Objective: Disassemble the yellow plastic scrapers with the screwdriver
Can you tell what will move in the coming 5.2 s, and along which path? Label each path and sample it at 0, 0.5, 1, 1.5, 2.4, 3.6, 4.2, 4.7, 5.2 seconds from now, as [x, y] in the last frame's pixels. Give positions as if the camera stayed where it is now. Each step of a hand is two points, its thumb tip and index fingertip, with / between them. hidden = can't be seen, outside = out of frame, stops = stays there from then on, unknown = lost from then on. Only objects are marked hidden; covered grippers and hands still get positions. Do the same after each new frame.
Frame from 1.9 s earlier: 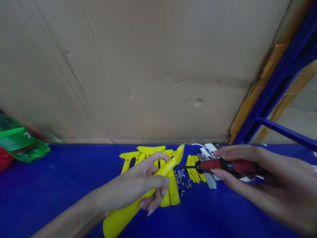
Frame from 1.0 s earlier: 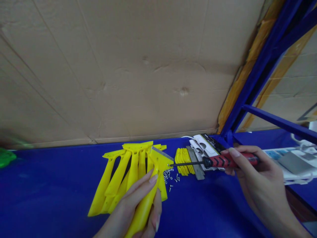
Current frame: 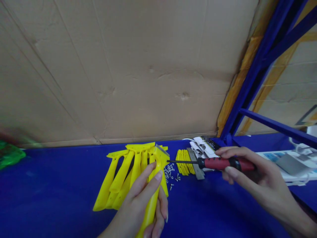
yellow plastic scraper handle: [153, 196] [158, 199] [161, 202] [160, 204] [160, 206] [160, 205] [159, 198] [159, 188] [162, 194]
red and black screwdriver: [217, 163] [218, 160] [222, 162] [221, 164] [222, 165] [219, 167] [218, 163] [227, 154] [221, 154]
metal scraper blade: [163, 150] [167, 155] [171, 158] [171, 160] [171, 160] [169, 160] [169, 158] [174, 157] [186, 170]
left hand: [168, 171]/[169, 187] [172, 175]/[176, 190] [175, 179]/[172, 219] [176, 180]/[174, 211] [175, 182]/[173, 178] [171, 181]/[170, 180] [171, 173]/[170, 176] [171, 177]/[164, 166] [175, 191]/[179, 176]
right hand: [224, 162]/[223, 159] [228, 156]/[224, 147] [233, 155]/[229, 145] [232, 158]/[228, 148] [231, 157]/[230, 152] [226, 159]/[226, 154] [226, 161]/[227, 153] [237, 147]/[241, 147] [230, 147]/[232, 149]

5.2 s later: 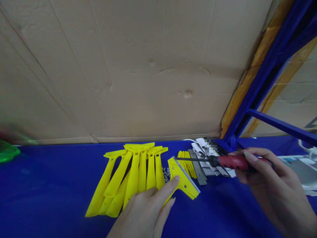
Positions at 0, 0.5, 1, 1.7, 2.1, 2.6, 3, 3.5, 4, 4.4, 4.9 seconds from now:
yellow plastic scraper handle: [161, 202] [160, 202] [160, 200] [146, 204] [148, 206] [153, 205] [155, 206] [154, 207] [152, 210] [149, 208] [150, 205]
red and black screwdriver: [229, 161] [226, 164] [223, 157] [195, 193] [190, 192] [205, 192] [203, 191] [201, 193] stops
metal scraper blade: [187, 175] [184, 175] [184, 171] [161, 151] [164, 152] [168, 156] [171, 157] [180, 164] [185, 171] [196, 159] [197, 163]
left hand: [175, 199]/[180, 181] [170, 197]/[176, 183] [168, 196]/[174, 180] [164, 174]/[155, 159] [163, 174]/[156, 160] [166, 179]/[159, 165] [171, 179]/[163, 167] [169, 181]/[166, 174] [168, 190]/[173, 206] [166, 184]/[157, 220] [168, 179]/[161, 213]
right hand: [240, 153]/[241, 155] [235, 155]/[234, 158] [236, 154]/[236, 155] [196, 202]/[181, 187] [189, 203]/[178, 193] [202, 196]/[194, 187] [199, 200]/[191, 185] [185, 168]/[183, 171] [188, 178]/[191, 181] [197, 159]/[200, 167] [203, 171]/[201, 174]

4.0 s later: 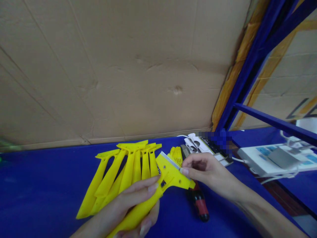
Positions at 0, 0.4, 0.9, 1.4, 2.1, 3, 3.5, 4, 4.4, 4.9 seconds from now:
yellow plastic scraper handle: [145, 205] [142, 203] [143, 200] [145, 193] [149, 156] [136, 158] [120, 162] [113, 173] [116, 173] [116, 173]
metal scraper blade: [176, 165] [186, 153] [189, 158] [189, 158] hidden hidden hidden hidden hidden hidden
left hand: [159, 184]/[165, 199] [157, 179]/[148, 213] [159, 174]/[152, 207] [168, 166]/[168, 158] [160, 150]/[179, 152] [142, 158]/[160, 150] [120, 162]/[129, 145] [105, 163]/[112, 155] [105, 162]/[110, 156] [104, 159]/[113, 153]
right hand: [177, 171]/[181, 174] [187, 153]/[190, 160] [195, 164]/[193, 167] [190, 168]/[192, 170] [190, 169]/[180, 159] [184, 163]/[177, 156] [153, 166]/[147, 159] [124, 163]/[120, 162] [130, 166]/[126, 169] [160, 158]/[158, 160]

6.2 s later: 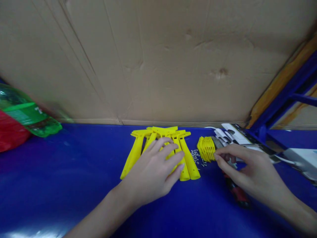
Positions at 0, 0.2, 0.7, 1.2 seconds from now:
left hand: [183, 165]/[185, 159] [195, 184]/[200, 173] [182, 175]/[191, 171] [176, 156]/[180, 152]

